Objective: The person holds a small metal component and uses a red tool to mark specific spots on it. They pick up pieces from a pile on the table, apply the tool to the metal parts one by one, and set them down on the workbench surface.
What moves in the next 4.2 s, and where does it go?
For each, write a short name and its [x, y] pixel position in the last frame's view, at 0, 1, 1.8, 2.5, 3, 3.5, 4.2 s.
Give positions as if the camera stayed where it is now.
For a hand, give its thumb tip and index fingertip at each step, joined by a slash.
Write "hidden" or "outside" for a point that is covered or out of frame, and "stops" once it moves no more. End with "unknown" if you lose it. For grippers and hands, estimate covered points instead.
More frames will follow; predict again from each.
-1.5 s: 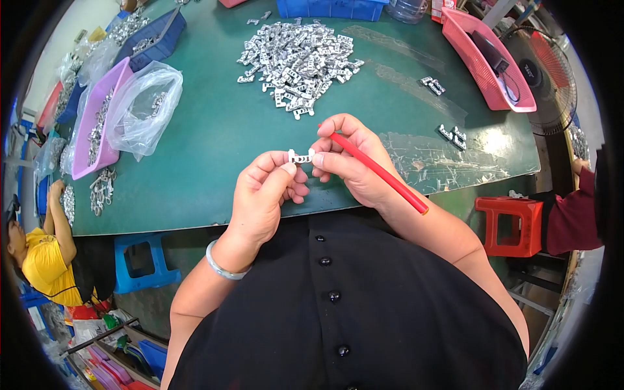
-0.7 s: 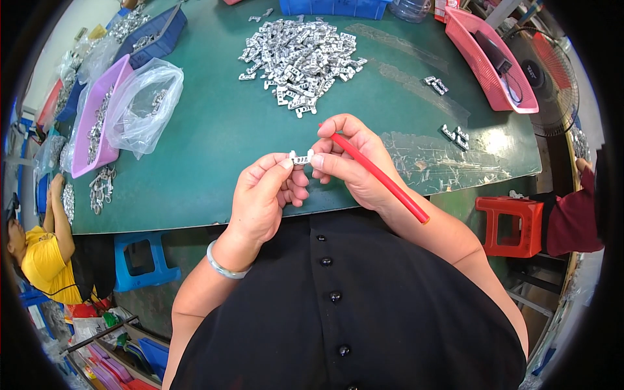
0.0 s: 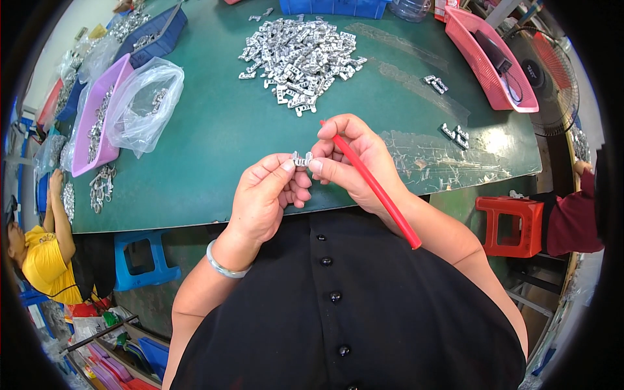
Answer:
red pencil: [374, 184] [372, 186] [382, 170] [380, 174] [373, 186] [367, 190] [360, 199]
left hand: [286, 159]/[303, 163] [289, 167]/[298, 156] [284, 157]/[296, 163] [283, 157]/[296, 161] [291, 166]/[291, 153] [294, 170]/[296, 150] [279, 158]/[300, 154]
right hand: [315, 163]/[322, 136] [322, 161]/[328, 132] [322, 151]/[324, 132] [320, 158]/[324, 134] [321, 160]/[326, 133] stops

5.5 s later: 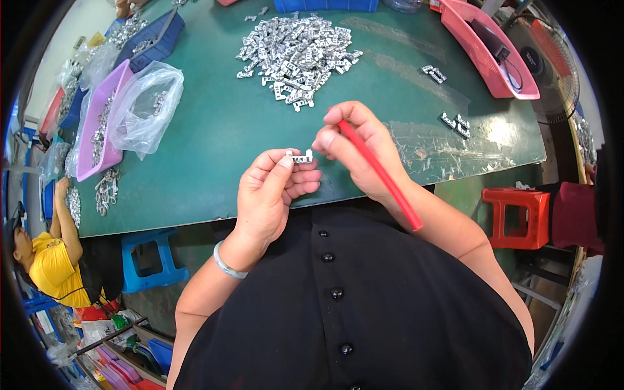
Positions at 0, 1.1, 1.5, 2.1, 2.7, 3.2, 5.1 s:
red pencil: [380, 172] [457, 299] [450, 309] [446, 309] [374, 151] [365, 149] [366, 150]
small metal bracket: [299, 158] [253, 132] [252, 133] [249, 136] [255, 143] [263, 150] [280, 149]
left hand: [284, 155]/[299, 153] [239, 137]/[247, 134] [238, 141]/[245, 134] [234, 138]/[243, 138] [238, 141]/[248, 144] [245, 146]/[255, 151] [255, 156]/[273, 145]
right hand: [329, 134]/[328, 121] [475, 384]/[445, 366] outside/[432, 365] [453, 388]/[421, 367] [325, 141]/[281, 126] [293, 151]/[298, 147] [292, 149]/[288, 125]

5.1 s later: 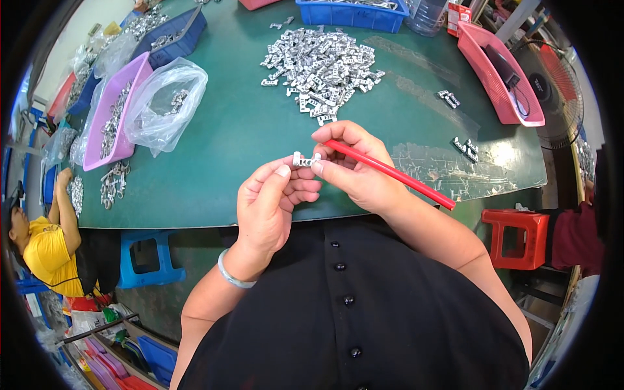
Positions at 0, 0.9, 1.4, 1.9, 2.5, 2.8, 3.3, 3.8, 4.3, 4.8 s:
red pencil: [388, 170] [385, 173] [386, 171] [386, 172] [387, 170] [389, 169] [389, 166] [388, 184] [383, 196] [387, 195]
left hand: [281, 166]/[299, 157] [288, 163]/[301, 163] [289, 165]/[302, 167] [292, 168]/[303, 170] [288, 167]/[301, 174] [289, 166]/[302, 176] [292, 169]/[303, 180] [298, 163]/[306, 167] [293, 164]/[314, 160] [293, 164]/[307, 170]
right hand: [319, 163]/[316, 139] [318, 165]/[316, 136] [321, 165]/[318, 137] [323, 165]/[319, 136] [321, 166]/[320, 139] [322, 163]/[321, 139] [324, 160]/[321, 139] [325, 169]/[323, 138] [324, 183]/[322, 146] [328, 179]/[325, 146]

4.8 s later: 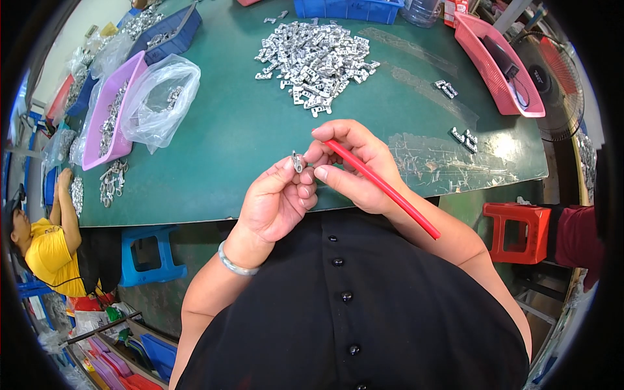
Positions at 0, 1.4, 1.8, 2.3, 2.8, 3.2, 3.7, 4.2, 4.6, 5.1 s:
red pencil: [382, 185] [396, 175] [401, 174] [403, 176] [406, 179] [469, 193] [478, 207] [466, 198] [451, 192] [433, 190]
small metal bracket: [298, 163] [315, 162] [310, 143] [219, 100] [284, 106] [421, 129] [446, 143] [454, 140] stops
left hand: [286, 156]/[300, 162] [310, 166]/[309, 158] [302, 144]/[304, 140] [212, 105]/[218, 102] [275, 109]/[280, 107] [413, 127]/[412, 127] [442, 141]/[440, 141] [364, 91]/[358, 78] [320, 93]/[311, 92] [296, 87]/[292, 78]
right hand: [321, 171]/[318, 137] [345, 149]/[343, 127] [354, 148]/[351, 129] [356, 154]/[352, 134] [362, 147]/[363, 127] [449, 152]/[466, 133] [468, 162]/[483, 150] [448, 159]/[460, 143] [428, 152]/[438, 134] [400, 150]/[404, 131]

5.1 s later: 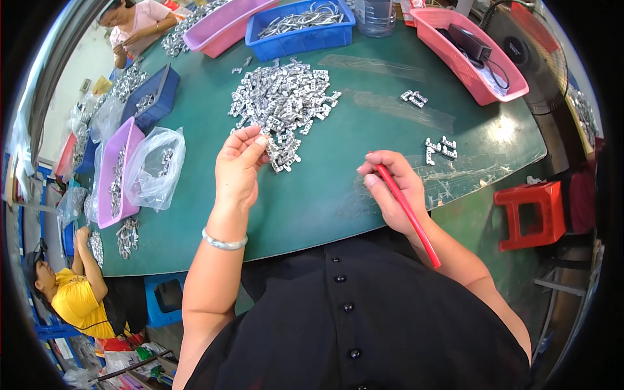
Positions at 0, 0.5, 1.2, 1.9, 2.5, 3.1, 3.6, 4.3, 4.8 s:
red pencil: [408, 212] [376, 209] [369, 206] [368, 200] [370, 201] [370, 204] [367, 209] [363, 224] [363, 227]
small metal bracket: [263, 139] [300, 188] [295, 197] [293, 198] [293, 199] [294, 200] [291, 203] [293, 203] [285, 200]
left hand: [263, 139]/[259, 131] [283, 186]/[278, 174] [278, 200]/[282, 186] [278, 201]/[283, 191] [279, 201]/[284, 191] [279, 204]/[277, 189] [278, 205]/[272, 197] [292, 212]/[284, 197] [285, 203]/[287, 198]
right hand: [368, 179]/[368, 160] [316, 192]/[317, 165] [310, 195]/[308, 174] [308, 193]/[307, 173] [309, 193]/[307, 173] [309, 195]/[306, 175] [307, 201]/[305, 178] stops

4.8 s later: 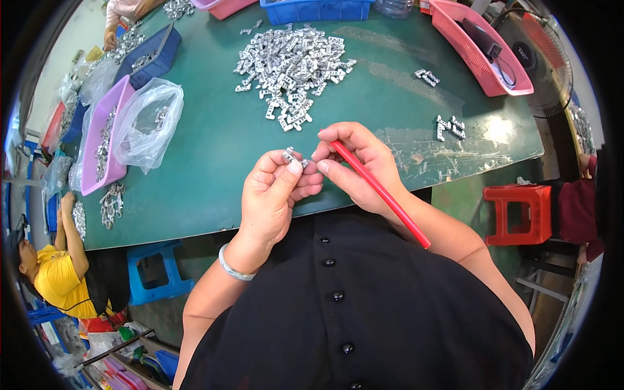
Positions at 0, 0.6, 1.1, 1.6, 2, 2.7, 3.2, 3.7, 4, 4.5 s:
red pencil: [380, 191] [387, 175] [390, 170] [389, 166] [389, 164] [388, 174] [378, 195] [375, 200] [379, 210] [379, 209]
small metal bracket: [295, 159] [306, 169] [308, 168] [310, 169] [310, 169] [309, 169] [306, 174] [306, 176] [302, 181] [292, 176]
left hand: [295, 162]/[298, 157] [290, 165]/[305, 163] [290, 166]/[306, 163] [290, 166]/[306, 166] [288, 166]/[308, 165] [292, 169]/[309, 164] [304, 180]/[304, 163] [304, 182]/[292, 149] [301, 182]/[294, 150] [287, 176]/[295, 158]
right hand: [324, 164]/[323, 137] [325, 160]/[320, 138] [327, 157]/[323, 136] [328, 158]/[323, 136] [328, 158]/[324, 136] [324, 162]/[321, 140] [324, 174]/[321, 143] [322, 183]/[320, 150] [321, 190]/[317, 169] [324, 187]/[319, 165]

